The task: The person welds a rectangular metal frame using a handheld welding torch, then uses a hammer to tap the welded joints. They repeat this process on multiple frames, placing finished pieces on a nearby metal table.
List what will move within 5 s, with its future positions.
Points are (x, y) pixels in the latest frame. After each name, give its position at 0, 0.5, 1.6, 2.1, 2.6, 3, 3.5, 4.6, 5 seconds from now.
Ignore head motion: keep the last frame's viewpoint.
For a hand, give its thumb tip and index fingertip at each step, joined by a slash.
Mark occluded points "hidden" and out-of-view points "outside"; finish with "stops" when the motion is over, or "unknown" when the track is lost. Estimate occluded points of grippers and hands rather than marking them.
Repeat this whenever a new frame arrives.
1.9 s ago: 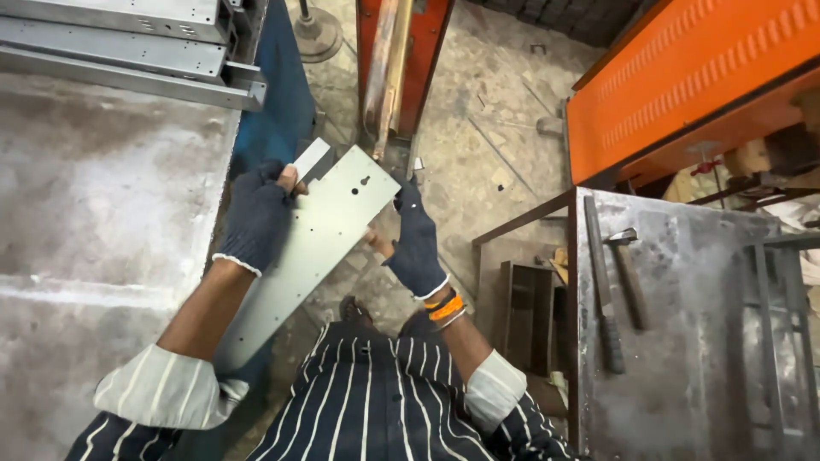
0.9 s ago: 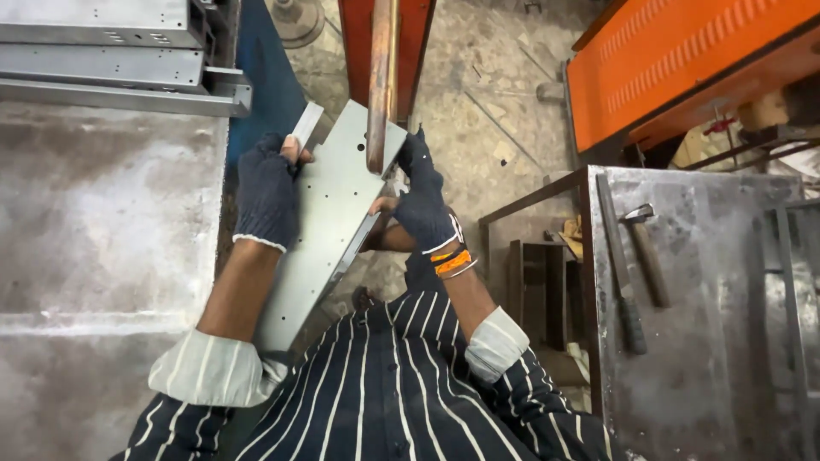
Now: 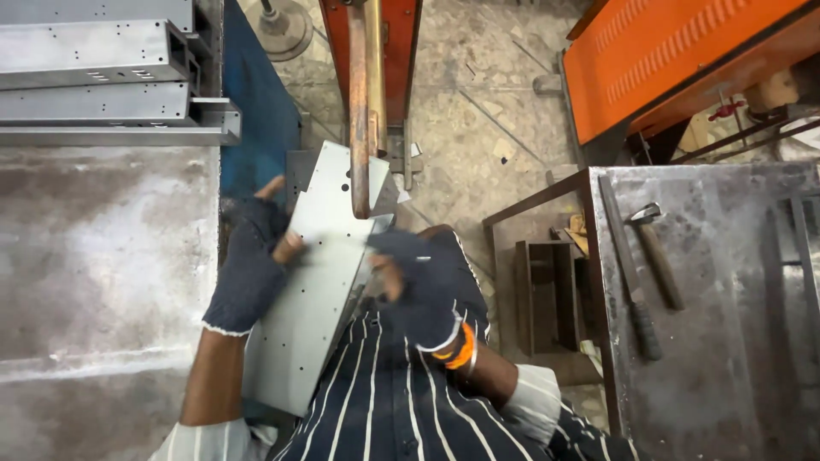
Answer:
small metal strip: (348, 241) (404, 179) (394, 179) (391, 194) (389, 197) (389, 200) (392, 196) (395, 202) (397, 206)
left hand: (313, 241)/(294, 188) (327, 223)/(312, 177) (328, 221)/(316, 178) (319, 221)/(314, 184) (317, 222)/(312, 185) (316, 226)/(309, 191) (321, 230)/(313, 193) stops
right hand: (381, 268)/(371, 243) (417, 189)/(411, 174) (360, 216)/(386, 165) (354, 218)/(385, 170) (353, 222)/(384, 171) (369, 232)/(386, 175) (388, 194)/(380, 177) (386, 227)/(388, 179) (360, 237)/(390, 185)

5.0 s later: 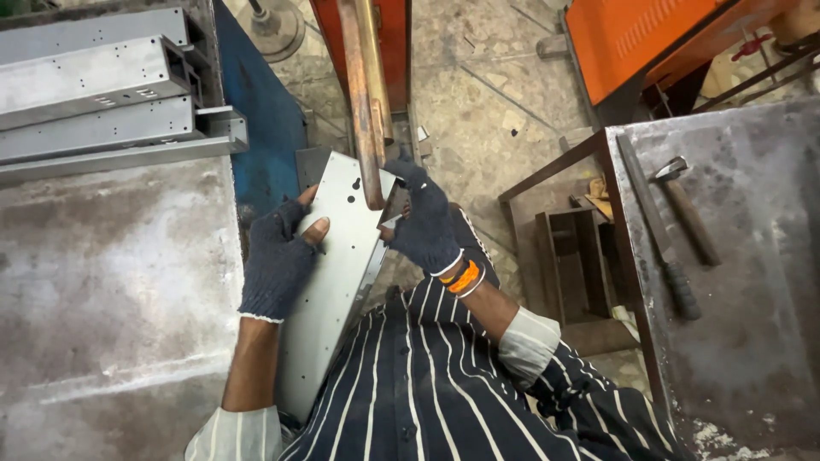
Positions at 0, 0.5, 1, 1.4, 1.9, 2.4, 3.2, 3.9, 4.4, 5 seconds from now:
grey sheet-metal frame: (331, 284) (327, 282) (330, 272) (333, 269) (309, 257) (300, 264) (329, 284) (437, 324) (492, 321) (518, 297)
small metal strip: (397, 187) (397, 181) (398, 169) (399, 166) (387, 192) (388, 204) (393, 179) hidden hidden hidden
wooden-handled hammer: (685, 209) (685, 209) (685, 209) (685, 209) (685, 209) (685, 209) (685, 209) (685, 209) (695, 189) (691, 290)
left hand: (325, 221)/(316, 188) (322, 217)/(315, 184) (325, 201)/(317, 171) (327, 201)/(320, 168) (315, 188)/(292, 163) (315, 188)/(299, 178) (319, 207)/(305, 233) (436, 258)/(413, 273) (490, 250)/(465, 264) (518, 218)/(495, 236)
right hand: (364, 223)/(387, 167) (367, 221)/(389, 167) (363, 208)/(388, 150) (374, 202)/(390, 146) (364, 227)/(383, 172) (385, 225)/(390, 178) (417, 197)/(409, 174) (621, 231)/(609, 242) (684, 207)/(697, 198) (614, 283)/(594, 288)

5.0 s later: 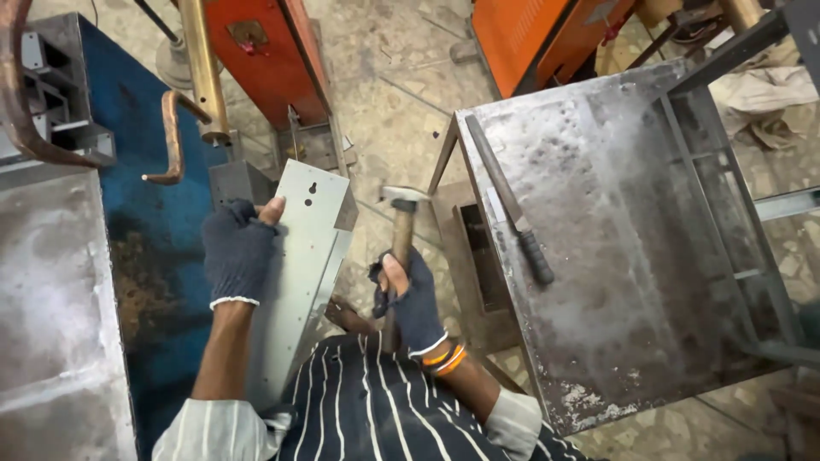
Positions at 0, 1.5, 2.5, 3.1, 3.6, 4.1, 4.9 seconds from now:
grey sheet-metal frame: (300, 282) (248, 292) (249, 311) (286, 295) (403, 313) (653, 292) (812, 222)
wooden-handled hammer: (401, 250) (375, 249) (509, 154) (508, 167) stops
left hand: (282, 201)/(274, 222) (219, 206)/(221, 247) (248, 226)/(237, 255) (360, 237)/(338, 262) (377, 169)/(364, 187) (426, 206)/(435, 188) (469, 206)/(473, 202)
right hand: (390, 257)/(383, 265) (378, 252)/(378, 269) (495, 190)/(514, 163) (399, 291)/(401, 277) (416, 343)/(445, 343) (605, 253)/(657, 259) (730, 165)/(743, 148)

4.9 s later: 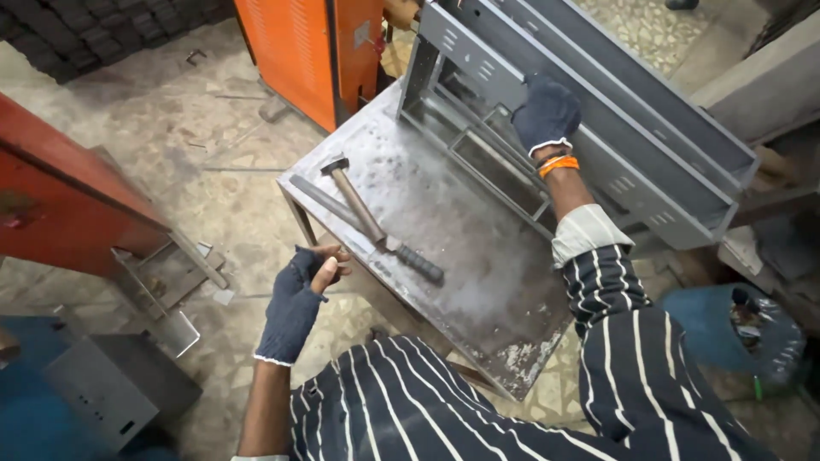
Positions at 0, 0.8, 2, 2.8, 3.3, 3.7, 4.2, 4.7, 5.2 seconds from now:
grey sheet-metal frame: (564, 147) (324, 258) (324, 258) (324, 258) (324, 258) (324, 258) (324, 258) (324, 258) hidden
long flat file with black handle: (366, 229) (366, 229) outside outside outside outside outside outside outside
left hand: (330, 261)/(336, 251) (328, 243)/(334, 238) outside outside outside outside outside outside outside
right hand: (524, 100)/(524, 83) (443, 196)/(459, 167) (120, 382)/(75, 372) outside outside outside outside outside outside

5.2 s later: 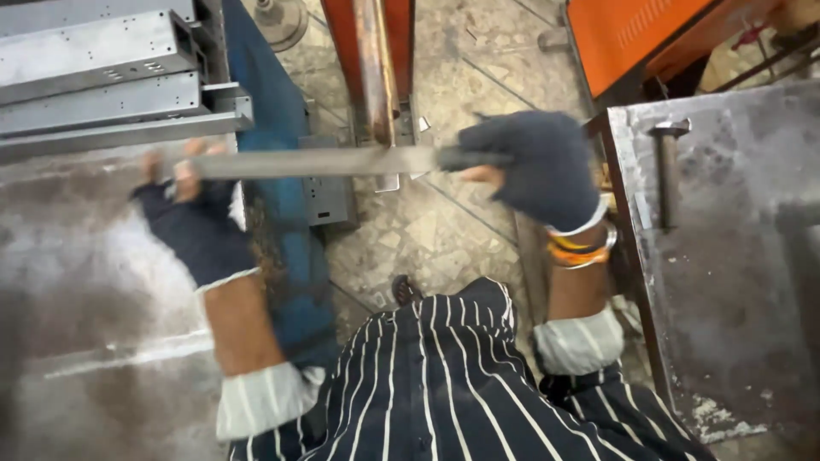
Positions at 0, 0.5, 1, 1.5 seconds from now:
long flat file with black handle: (336, 161) (430, 233) (639, 231) (651, 190)
left hand: (167, 171)/(144, 161) (359, 196)/(336, 185) (498, 210)/(499, 205) (503, 211)/(501, 206)
right hand: (457, 172)/(460, 143) (491, 281)/(490, 251) (632, 277)/(644, 277) (659, 235)/(663, 228)

